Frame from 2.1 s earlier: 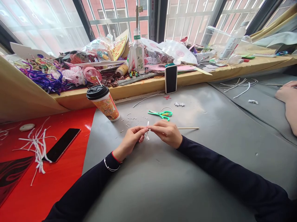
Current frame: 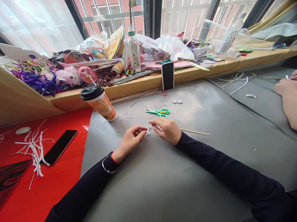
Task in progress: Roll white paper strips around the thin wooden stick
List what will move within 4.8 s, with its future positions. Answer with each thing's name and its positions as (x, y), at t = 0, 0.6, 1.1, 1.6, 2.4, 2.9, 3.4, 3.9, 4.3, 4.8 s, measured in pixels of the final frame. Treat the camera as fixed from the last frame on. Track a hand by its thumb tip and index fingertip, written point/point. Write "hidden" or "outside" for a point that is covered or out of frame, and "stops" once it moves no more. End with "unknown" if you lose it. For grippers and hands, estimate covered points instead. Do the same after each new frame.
thin wooden stick: (184, 129) (181, 129) (183, 130) (183, 131) (183, 131) (177, 124) (177, 121) (174, 119) stops
small white paper strip bundle: (148, 130) (140, 127) (139, 125) (139, 126) (139, 125) (140, 128) (141, 129) (143, 133) stops
left hand: (147, 131)/(148, 130) (140, 128)/(141, 127) (141, 126)/(138, 119) (140, 125)/(140, 121) (135, 121)/(141, 122) (141, 126)/(141, 125) (138, 123)/(142, 127) (142, 128)/(142, 135) stops

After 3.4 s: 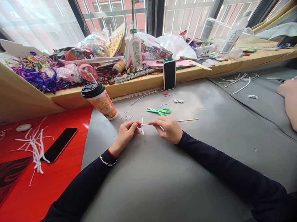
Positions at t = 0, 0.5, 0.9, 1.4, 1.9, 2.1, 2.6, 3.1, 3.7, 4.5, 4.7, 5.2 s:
thin wooden stick: (178, 121) (175, 119) (175, 118) (174, 118) (175, 119) (175, 119) (174, 120) (175, 120) (175, 121) (163, 125) stops
left hand: (139, 122)/(143, 126) (143, 127)/(143, 134) (143, 128)/(143, 134) (144, 129)/(143, 134) (143, 129)/(144, 134) (143, 129)/(144, 133) (143, 130)/(144, 133) (144, 129)/(143, 132) (144, 129)/(143, 131) (143, 127)/(145, 128) (147, 129)/(149, 129) (147, 129)/(147, 129)
right hand: (155, 125)/(149, 124) (154, 126)/(148, 127) (154, 126)/(149, 127) (154, 127)/(149, 127) (155, 127)/(149, 128) (154, 127)/(149, 128) (154, 127)/(149, 128) (155, 127)/(149, 128) (155, 127)/(148, 127) (150, 131)/(150, 126) (149, 131)/(149, 127) (149, 128)/(150, 129)

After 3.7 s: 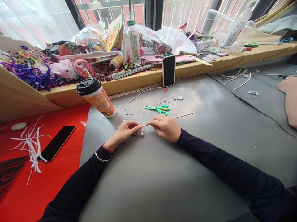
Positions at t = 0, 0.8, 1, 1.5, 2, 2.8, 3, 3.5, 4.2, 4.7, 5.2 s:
thin wooden stick: (174, 118) (161, 123) (160, 123) (159, 124) (157, 125) (158, 124) (160, 123) (177, 114) (181, 111) (183, 112) (180, 114)
right hand: (153, 124)/(147, 125) (149, 129)/(149, 123) (148, 128)/(147, 125) (147, 126)/(148, 127) (146, 127)/(147, 128) (147, 128)/(146, 128) (146, 130)/(148, 125) (154, 123)/(147, 115) (154, 123)/(147, 120) (155, 124)/(148, 124) (155, 122)/(148, 121)

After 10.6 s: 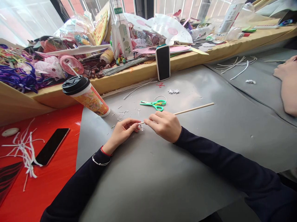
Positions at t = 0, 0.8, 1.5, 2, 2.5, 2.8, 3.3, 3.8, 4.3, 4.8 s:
thin wooden stick: (178, 113) (177, 114) (155, 119) (154, 120) (150, 120) (149, 119) (149, 120) (149, 118) (150, 117) (157, 113)
small white paper strip bundle: (140, 126) (140, 127) (140, 124) (139, 124) (138, 123) (137, 123) (140, 126) (139, 124) (139, 123) (133, 122)
left hand: (139, 124)/(141, 123) (139, 126)/(142, 125) (138, 124)/(140, 121) (138, 125)/(138, 124) (137, 121)/(137, 122) (134, 121)/(136, 120) (136, 126)/(140, 121) (136, 127)/(138, 124) (136, 127)/(136, 121) (131, 122)/(132, 118)
right hand: (151, 120)/(148, 122) (149, 122)/(148, 123) (143, 123)/(143, 119) (144, 124)/(144, 123) (140, 123)/(140, 122) (139, 122)/(138, 122) (140, 124)/(139, 127) (140, 122)/(140, 124) (140, 122)/(139, 122) (144, 117)/(145, 114)

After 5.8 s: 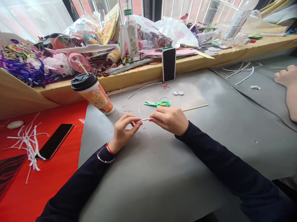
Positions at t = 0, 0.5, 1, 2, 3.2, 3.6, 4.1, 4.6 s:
thin wooden stick: (183, 110) (182, 111) (182, 111) (176, 121) (174, 121) (174, 121) (171, 121) (178, 124)
right hand: (151, 119)/(153, 118) (151, 118)/(152, 118) (151, 119)/(152, 118) (147, 126)/(142, 122) (147, 122)/(145, 121) (147, 123)/(147, 121) (147, 124)/(143, 122) (149, 122)/(144, 119)

